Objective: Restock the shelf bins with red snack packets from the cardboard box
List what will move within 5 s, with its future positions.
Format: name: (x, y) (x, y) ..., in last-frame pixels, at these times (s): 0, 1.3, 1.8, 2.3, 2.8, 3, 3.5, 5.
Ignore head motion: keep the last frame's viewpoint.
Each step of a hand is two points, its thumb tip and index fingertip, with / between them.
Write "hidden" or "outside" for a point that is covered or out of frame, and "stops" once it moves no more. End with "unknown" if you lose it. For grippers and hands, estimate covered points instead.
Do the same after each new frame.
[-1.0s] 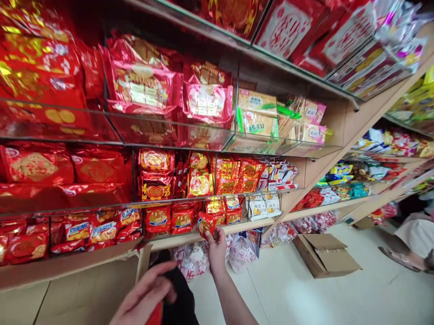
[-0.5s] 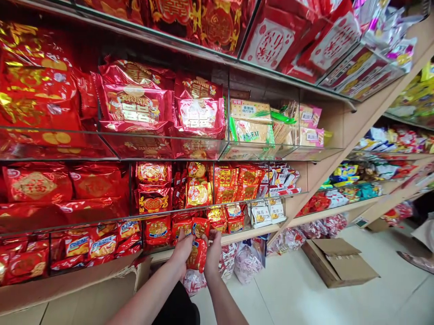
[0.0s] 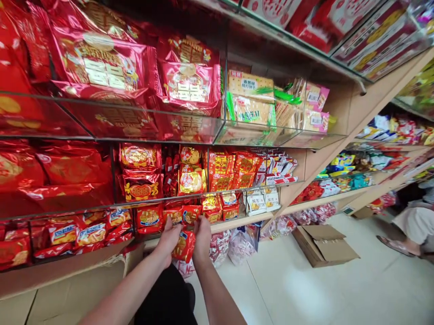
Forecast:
small red snack packet with blue and gold label: (183, 246) (184, 250) (182, 247) (188, 248) (185, 250) (185, 250) (183, 247) (175, 237)
left hand: (183, 224)/(170, 216) (186, 226)/(167, 214) (178, 225)/(178, 224) (181, 249)/(179, 244) (176, 249)/(175, 243) (176, 248)/(175, 242) (175, 242)/(173, 238) (170, 247)/(165, 235)
right hand: (198, 223)/(196, 217) (190, 221)/(186, 204) (193, 227)/(186, 226) (195, 251)/(199, 247) (195, 249)/(199, 248) (196, 249)/(200, 249) (193, 246)/(199, 247) (181, 240)/(188, 228)

